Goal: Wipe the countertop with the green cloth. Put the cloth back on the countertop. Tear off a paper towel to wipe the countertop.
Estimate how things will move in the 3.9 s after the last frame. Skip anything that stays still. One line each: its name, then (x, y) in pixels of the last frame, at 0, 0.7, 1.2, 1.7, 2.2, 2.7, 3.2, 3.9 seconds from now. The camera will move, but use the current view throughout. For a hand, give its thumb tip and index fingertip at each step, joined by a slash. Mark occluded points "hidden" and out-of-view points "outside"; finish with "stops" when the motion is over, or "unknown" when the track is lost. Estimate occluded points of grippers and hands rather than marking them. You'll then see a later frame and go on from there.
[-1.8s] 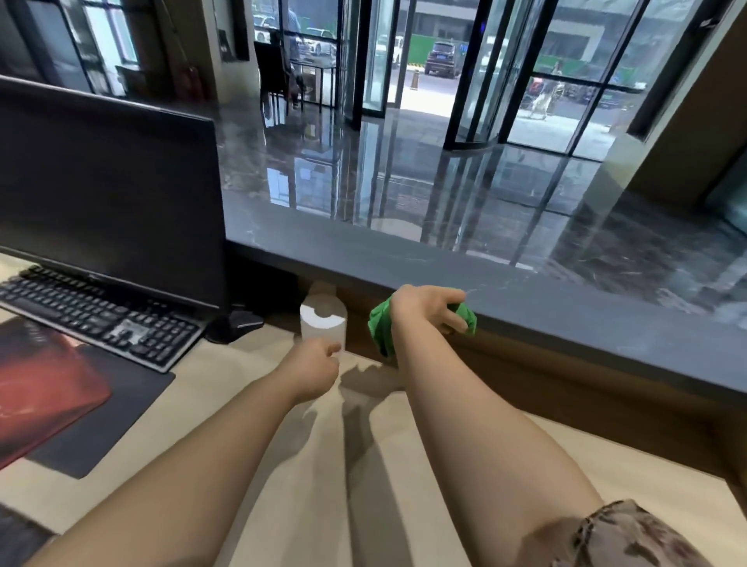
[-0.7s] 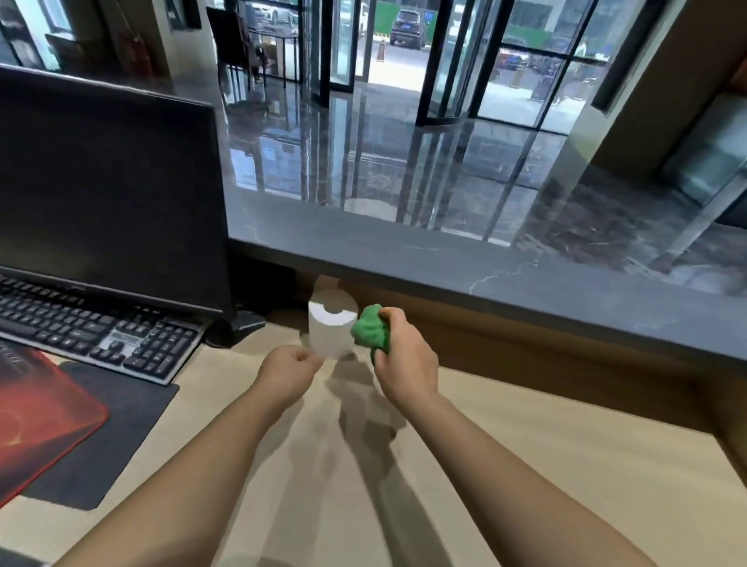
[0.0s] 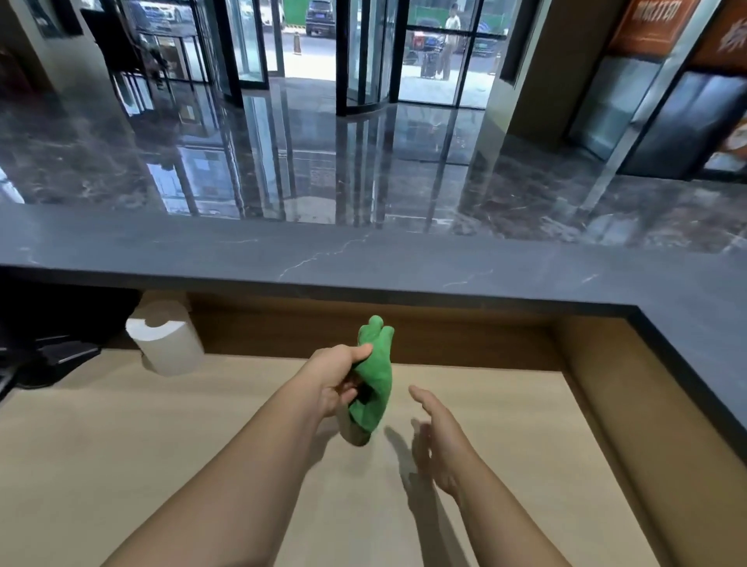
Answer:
green cloth: (373, 374) (384, 350) (372, 349) (387, 348) stops
white paper roll: (165, 336) (165, 336) (165, 336) (165, 336) (164, 326) (188, 372) (145, 426) (169, 493)
white paper towel sheet: hidden hidden hidden hidden hidden hidden (246, 395) (282, 476)
left hand: (373, 350)/(370, 360) (356, 339)/(344, 354) (351, 347)/(339, 351) (227, 349)/(206, 344) (192, 323)/(127, 310) (157, 334)/(163, 337) (80, 381)/(164, 389) (164, 467)/(175, 444)
right hand: (403, 385)/(409, 399) (403, 336)/(413, 342) (387, 335)/(416, 344) (288, 338)/(307, 319) (206, 346)/(225, 321) (222, 327)/(215, 359) (262, 382)/(259, 389) (331, 431)/(340, 446)

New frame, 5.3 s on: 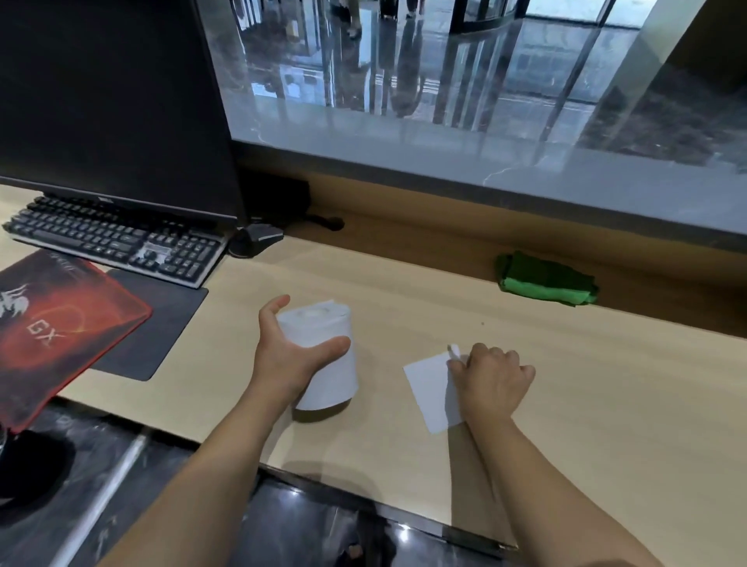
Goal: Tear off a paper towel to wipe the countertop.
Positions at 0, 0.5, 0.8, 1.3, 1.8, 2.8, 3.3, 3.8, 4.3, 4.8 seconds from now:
white paper roll: (320, 354) (342, 346) (338, 342) (243, 347) (210, 317) (219, 292) (242, 295) (284, 261) (305, 251) (341, 245)
white paper towel sheet: (439, 389) (455, 379) (464, 375) (304, 373) (277, 334) (244, 384) (343, 264) (350, 241) (343, 314) (440, 267)
left hand: (348, 341)/(290, 294) (370, 334)/(314, 283) (367, 330)/(307, 280) (272, 336)/(203, 296) (239, 310)/(173, 268) (245, 287)/(183, 244) (270, 291)/(211, 246) (310, 266)/(260, 218) (330, 254)/(282, 210) (363, 250)/(321, 206)
right hand: (455, 364)/(473, 373) (493, 364)/(495, 359) (424, 374)/(456, 347) (268, 411)/(269, 364) (240, 364)/(242, 323) (219, 418)/(203, 381) (337, 269)/(348, 249) (345, 250)/(354, 241) (333, 325)/(344, 307) (430, 271)/(439, 273)

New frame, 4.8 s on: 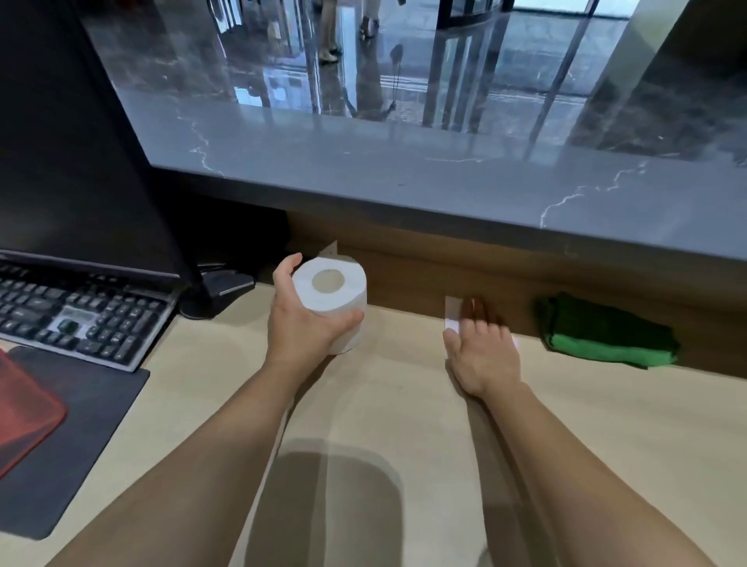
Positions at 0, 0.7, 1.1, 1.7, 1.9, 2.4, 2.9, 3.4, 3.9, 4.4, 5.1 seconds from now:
white paper towel sheet: (463, 318) (549, 414) (373, 501) outside outside outside outside outside outside outside (677, 507)
left hand: (362, 313)/(300, 252) (329, 424)/(280, 357) (227, 522)/(219, 464) (257, 557)/(265, 487) outside/(266, 509) outside/(318, 544) outside outside outside outside/(643, 538) (553, 466)/(536, 513)
right hand: (451, 327)/(461, 324) (536, 424)/(562, 389) (327, 512)/(356, 448) outside outside/(506, 555) outside outside outside outside outside (670, 529)/(672, 471)

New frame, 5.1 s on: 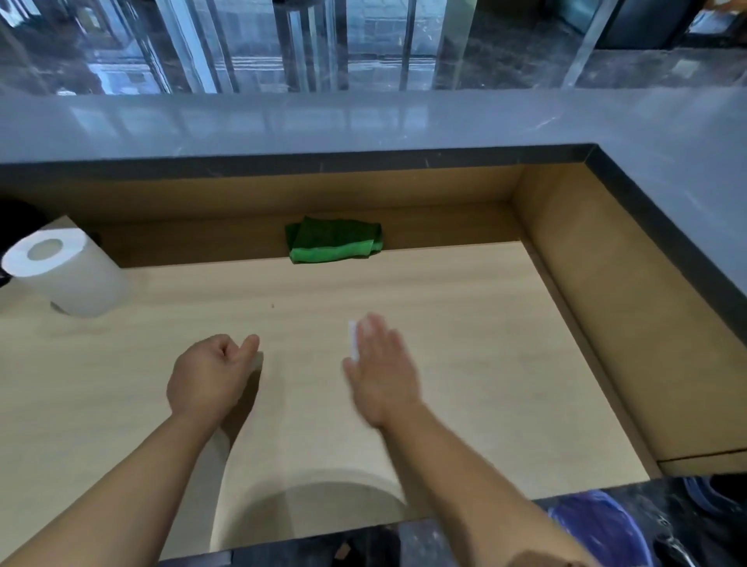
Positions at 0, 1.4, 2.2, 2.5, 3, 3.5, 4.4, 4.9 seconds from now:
green cloth: (334, 238) (334, 238) (336, 240) (309, 241) (147, 256) (174, 234) (259, 237) (257, 242)
white paper towel sheet: (360, 339) (363, 284) (431, 259) (376, 256) (212, 261) (255, 234) (334, 242) (475, 224)
left hand: (248, 335)/(235, 370) (252, 364)/(238, 353) (326, 238)/(298, 249) (298, 236)/(276, 241) (152, 260)/(136, 252) (177, 236)/(162, 228) (279, 251)/(251, 238) (363, 279)/(344, 255)
right hand: (350, 353)/(361, 318) (347, 287)/(371, 265) (416, 261)/(432, 241) (363, 266)/(375, 243) (197, 274)/(208, 266) (247, 251)/(247, 232) (322, 256)/(329, 247) (462, 239)/(472, 231)

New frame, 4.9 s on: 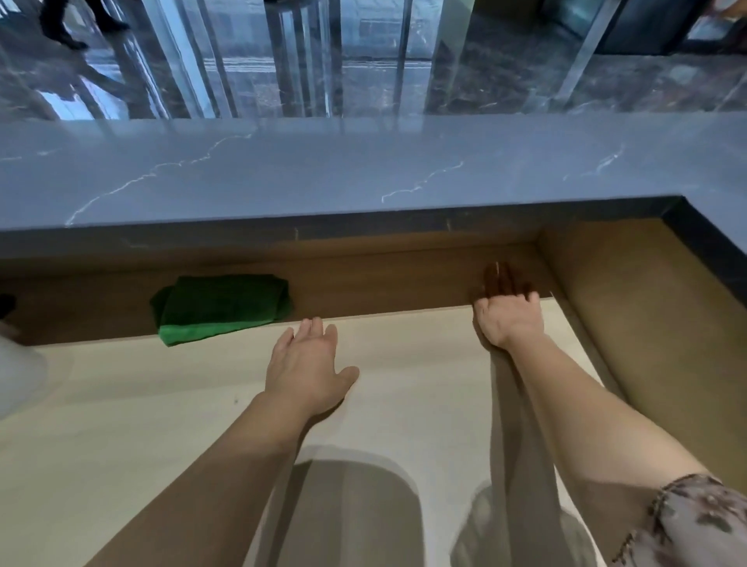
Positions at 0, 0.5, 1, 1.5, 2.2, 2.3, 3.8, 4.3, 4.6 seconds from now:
white paper towel sheet: (498, 277) (524, 279) (549, 281) (610, 383) outside outside outside outside outside
left hand: (359, 359)/(334, 321) (394, 375)/(345, 346) (397, 373)/(342, 351) (443, 462)/(406, 436) outside outside outside outside outside
right hand: (483, 297)/(493, 282) (439, 287)/(442, 262) (526, 298)/(530, 296) (570, 389)/(598, 361) outside/(705, 552) outside/(694, 532) outside/(674, 534) outside outside

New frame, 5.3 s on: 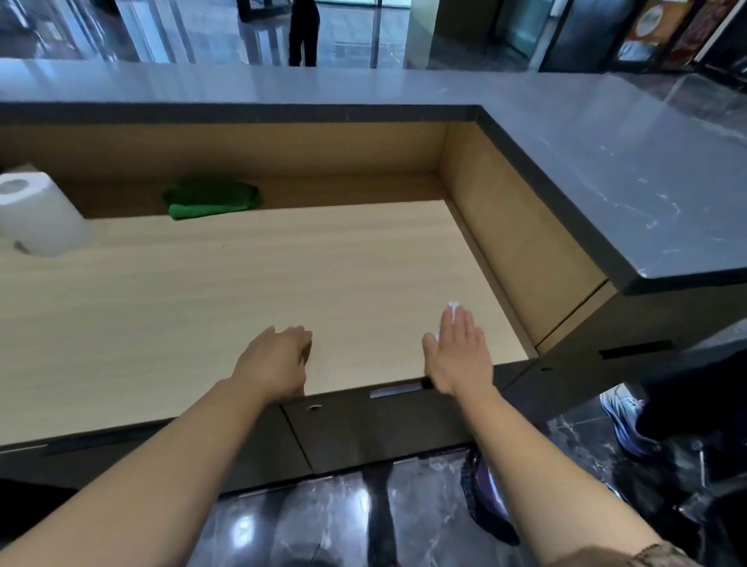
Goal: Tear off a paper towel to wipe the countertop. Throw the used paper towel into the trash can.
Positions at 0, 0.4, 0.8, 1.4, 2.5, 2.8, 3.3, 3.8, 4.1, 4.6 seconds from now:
white paper towel sheet: (453, 314) (432, 278) (355, 327) (482, 426) (553, 494) (522, 490) (522, 490) (522, 490) (522, 490) hidden
left hand: (291, 353)/(299, 355) (304, 346)/(317, 338) (297, 351)/(309, 362) (423, 419)/(430, 410) (492, 487)/(493, 490) (501, 485)/(503, 481) (527, 487)/(522, 472) (539, 457)/(526, 426) (461, 430)/(449, 391) (187, 365)/(186, 325)
right hand: (432, 332)/(453, 305) (407, 287)/(433, 268) (344, 351)/(350, 314) (473, 440)/(484, 394) (553, 486)/(556, 504) (556, 489)/(552, 495) (562, 482)/(561, 491) (552, 436)/(551, 441) (534, 399)/(541, 424) (257, 304)/(273, 325)

